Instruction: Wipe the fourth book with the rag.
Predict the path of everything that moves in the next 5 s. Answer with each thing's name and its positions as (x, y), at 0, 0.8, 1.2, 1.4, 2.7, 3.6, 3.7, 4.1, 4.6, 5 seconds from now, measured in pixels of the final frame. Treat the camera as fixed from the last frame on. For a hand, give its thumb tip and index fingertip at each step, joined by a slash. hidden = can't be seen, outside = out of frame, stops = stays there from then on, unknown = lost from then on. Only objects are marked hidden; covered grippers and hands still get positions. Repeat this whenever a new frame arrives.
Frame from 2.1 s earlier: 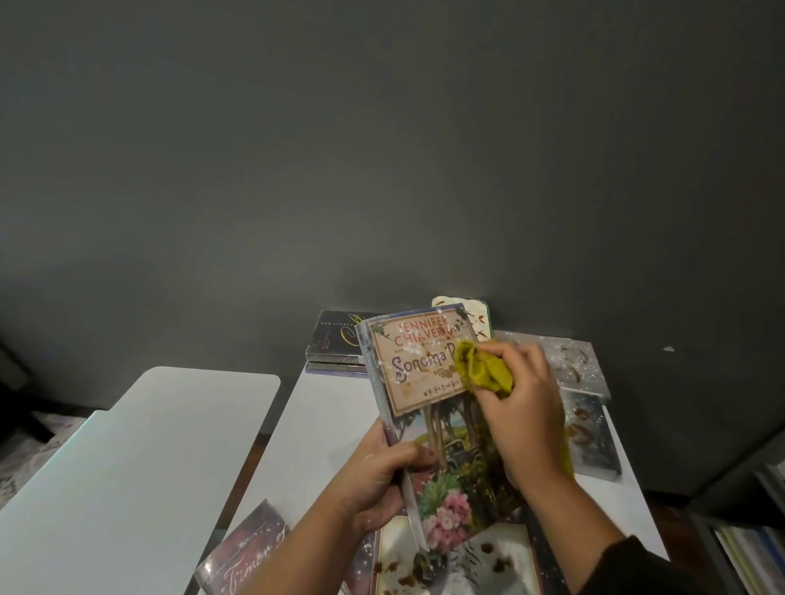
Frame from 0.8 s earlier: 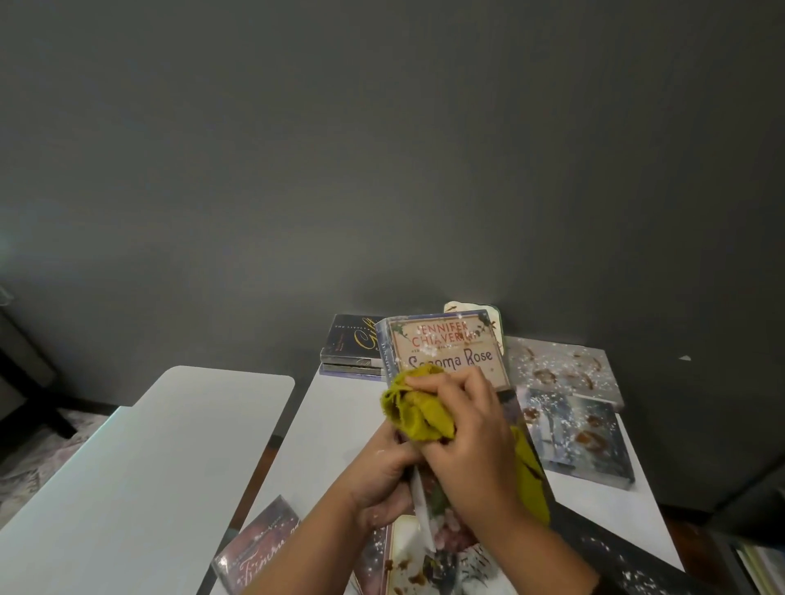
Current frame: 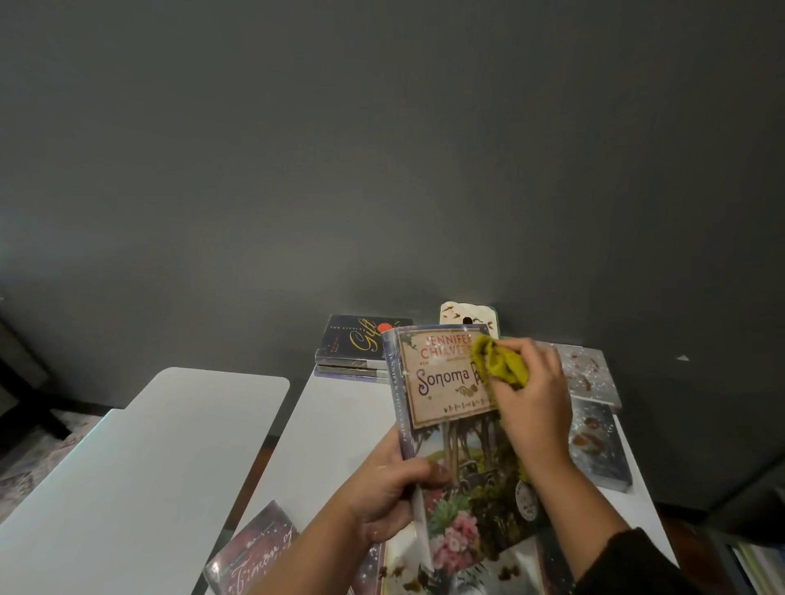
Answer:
yellow-green rag: (500, 364) (471, 376) (489, 341) (457, 366) (425, 391) (474, 380) (436, 408) (486, 393) (477, 412) (460, 434)
Sonoma Rose book: (464, 442) (456, 432) (460, 431) (459, 431) (463, 436) (434, 417) (430, 403) (420, 390) (413, 391) (408, 404)
left hand: (455, 490)/(459, 421) (451, 481)/(459, 419) (445, 474)/(455, 412) (452, 482)/(461, 420) (447, 489)/(458, 430) (410, 382)/(443, 386) (408, 374)/(445, 381) (380, 366)/(432, 367) (375, 370)/(425, 367) (375, 373)/(426, 380)
right hand: (487, 374)/(491, 348) (455, 388)/(461, 349) (476, 351)/(482, 320) (444, 375)/(451, 340) (427, 404)/(420, 357) (470, 400)/(474, 358) (430, 431)/(433, 379) (475, 424)/(484, 371) (466, 430)/(470, 386) (442, 477)/(447, 401)

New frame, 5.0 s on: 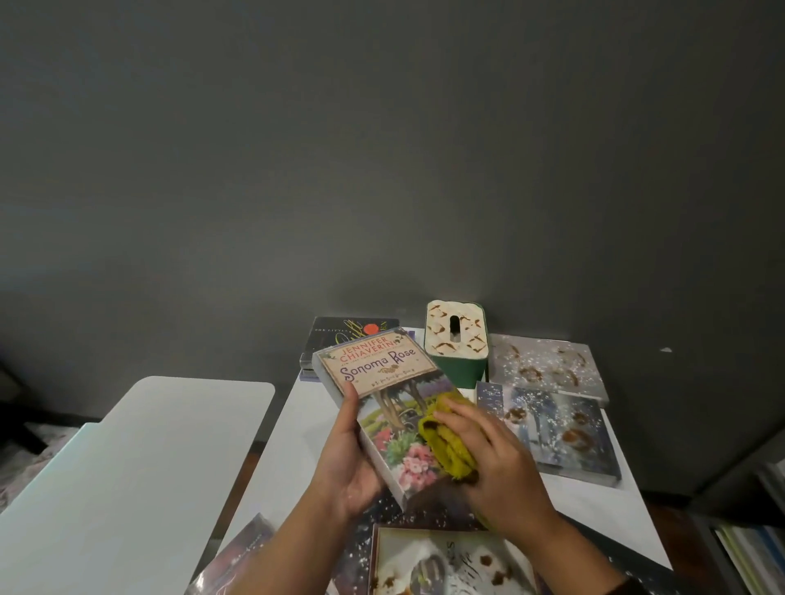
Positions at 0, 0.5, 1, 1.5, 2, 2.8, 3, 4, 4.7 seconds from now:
yellow-green rag: (449, 439) (546, 471) (500, 383) (516, 386) (511, 374) (530, 493) (534, 480) (462, 394) (445, 360)
Sonoma Rose book: (395, 410) (445, 384) (444, 409) (454, 420) (446, 417) (531, 412) (550, 423) (402, 338) (414, 303)
left hand: (359, 379)/(414, 384) (382, 391)/(357, 370) (421, 453)/(422, 406) (420, 459)/(430, 413) (415, 457)/(424, 409) (479, 471)/(478, 411) (496, 462)/(498, 411) (352, 353)/(328, 288) (325, 349)/(315, 368)
right hand: (431, 484)/(435, 406) (531, 408)/(507, 368) (488, 372)/(492, 318) (510, 369)/(508, 319) (504, 361)/(502, 308) (565, 391)/(546, 384) (571, 384)/(550, 385) (474, 348)/(445, 346) (449, 320)/(444, 316)

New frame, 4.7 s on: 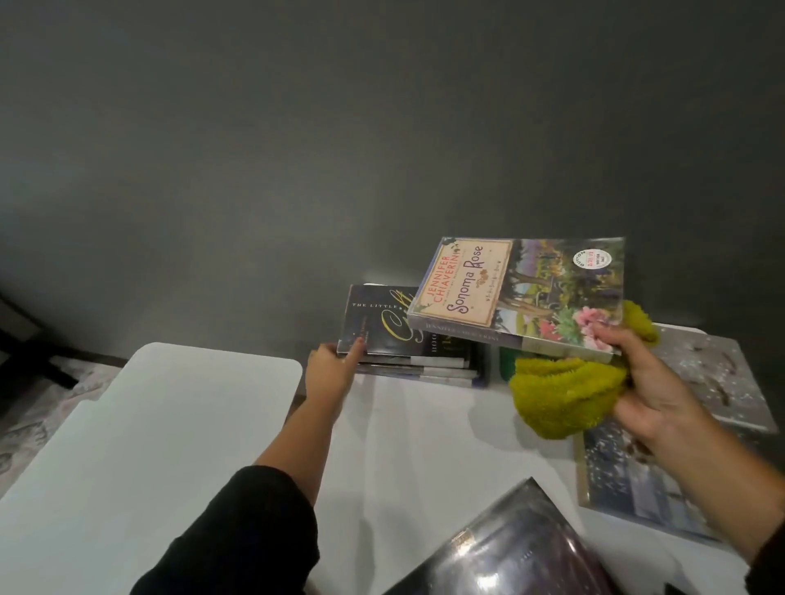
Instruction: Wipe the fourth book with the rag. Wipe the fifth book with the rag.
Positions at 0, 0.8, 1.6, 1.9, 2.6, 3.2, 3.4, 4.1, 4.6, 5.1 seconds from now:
yellow-green rag: (570, 390) (609, 403) (463, 391) (464, 393) (467, 399) (472, 406) (473, 406) (483, 405) (738, 463) outside
Sonoma Rose book: (521, 292) (552, 306) (419, 319) (410, 321) (402, 363) stops
black Gift KenKen book bunched with a second dark book: (399, 323) (407, 332) (231, 310) (258, 309) (400, 308) (406, 308) (396, 309) stops
left hand: (368, 334)/(353, 354) (374, 350)/(380, 346) (177, 344)/(185, 335) (198, 340)/(211, 329) (345, 303)/(356, 310) (349, 304)/(345, 317) (348, 308)/(341, 320) (367, 317)/(333, 298) (538, 395)/(512, 352) (620, 459)/(575, 439)
right hand: (586, 328)/(565, 312) (618, 340)/(604, 322) (462, 329)/(469, 317) (459, 329)/(477, 325) (466, 356)/(473, 321) (454, 361)/(474, 327) (458, 361)/(476, 326) (466, 362)/(474, 330) (691, 396)/(731, 374) outside

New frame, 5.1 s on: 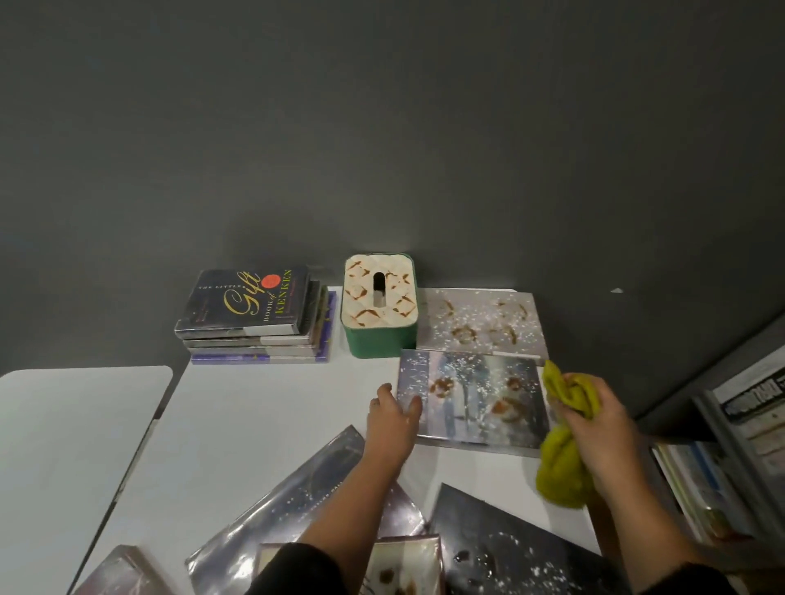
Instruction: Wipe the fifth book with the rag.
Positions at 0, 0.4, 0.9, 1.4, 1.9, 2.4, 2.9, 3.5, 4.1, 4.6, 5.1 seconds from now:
yellow-green rag: (565, 442) (553, 451) (555, 458) (554, 438) (442, 491) (361, 526) (361, 460) (285, 481) (185, 556) (218, 509) (194, 508)
Alistair MacLeod Island book: (472, 399) (472, 399) (469, 398) (426, 392) (305, 408) (211, 434) (180, 419) (175, 434) (184, 439) (193, 452) (192, 456)
left hand: (415, 395)/(392, 388) (411, 379)/(405, 400) (408, 385)/(421, 381) (330, 372)/(343, 369) (86, 364)/(207, 363) (90, 518)/(258, 426) (99, 436)/(272, 384) (68, 455)/(265, 396) (98, 472)/(273, 447) (109, 496)/(278, 448) (114, 483)/(254, 461)
right hand: (551, 400)/(558, 380) (542, 409)/(551, 391) (544, 416)/(553, 397) (559, 373)/(545, 373) (433, 388)/(420, 387) (363, 416)/(358, 392) (333, 467)/(334, 406) (281, 525)/(239, 453) outside/(169, 509) (198, 532)/(199, 497) (173, 528)/(185, 498)

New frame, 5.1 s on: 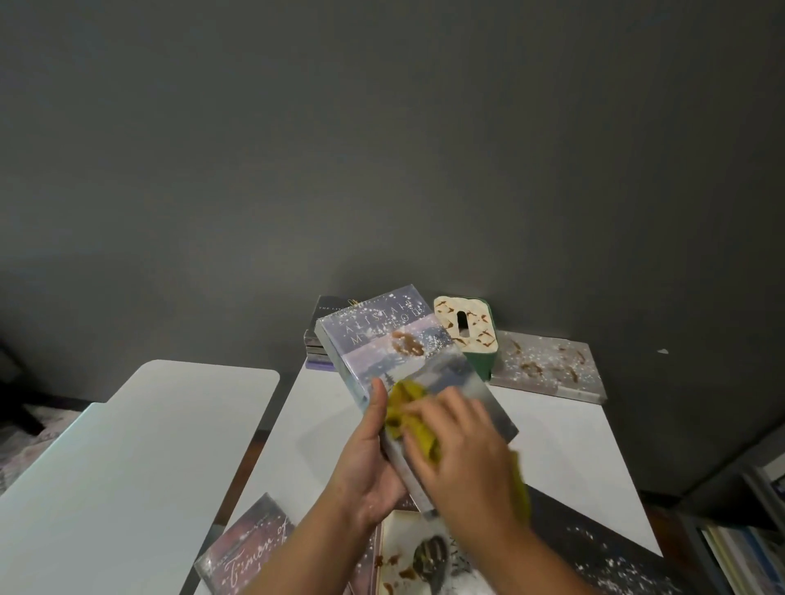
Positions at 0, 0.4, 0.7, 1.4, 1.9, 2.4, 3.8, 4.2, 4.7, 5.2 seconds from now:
yellow-green rag: (412, 418) (461, 375) (453, 384) (475, 385) (480, 368) (477, 353) (466, 428) (469, 351) (473, 347) (486, 359)
Alistair MacLeod Island book: (411, 386) (416, 403) (417, 410) (433, 429) (439, 441) (442, 433) (453, 440) (459, 458) (460, 449) (457, 455)
left hand: (394, 383)/(443, 399) (395, 380)/(453, 396) (448, 441)/(454, 414) (447, 494)/(458, 436) (445, 503)/(460, 444) (445, 494)/(461, 434) (441, 488)/(457, 427) (446, 499)/(459, 431) (438, 487)/(447, 411) (435, 491)/(441, 416)
right hand: (402, 427)/(404, 413) (449, 383)/(455, 368) (440, 393)/(442, 380) (461, 392)/(464, 382) (467, 369)/(470, 362) (466, 358)/(470, 351) (404, 407)/(403, 390) (457, 357)/(461, 346) (462, 344)/(468, 334) (476, 342)/(479, 335)

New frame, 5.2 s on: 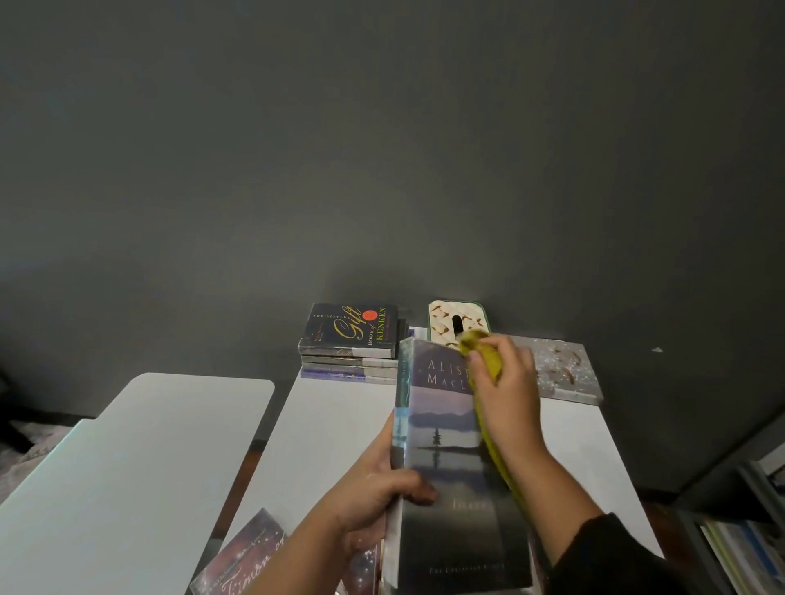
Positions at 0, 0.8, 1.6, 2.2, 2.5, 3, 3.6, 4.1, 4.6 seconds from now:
yellow-green rag: (483, 366) (451, 378) (489, 364) (453, 398) (398, 465) (380, 478) (435, 430) (501, 463) (513, 358)
Alistair MacLeod Island book: (456, 466) (448, 469) (461, 483) (423, 437) (401, 411) (394, 404) (378, 402) (408, 377) (416, 397)
left hand: (436, 504)/(439, 426) (429, 509)/(440, 430) (440, 518)/(444, 429) (411, 422)/(412, 394) (373, 393)/(378, 376) (370, 380)/(371, 375) (346, 375)/(380, 376) (355, 375)/(329, 346) (392, 440)/(395, 397)
right hand: (473, 349)/(475, 341) (436, 381)/(442, 369) (480, 350)/(484, 344) (444, 400)/(452, 392) (376, 483)/(373, 463) (350, 507)/(345, 477) (404, 474)/(413, 403) (484, 378)/(477, 347) (467, 349)/(478, 308)

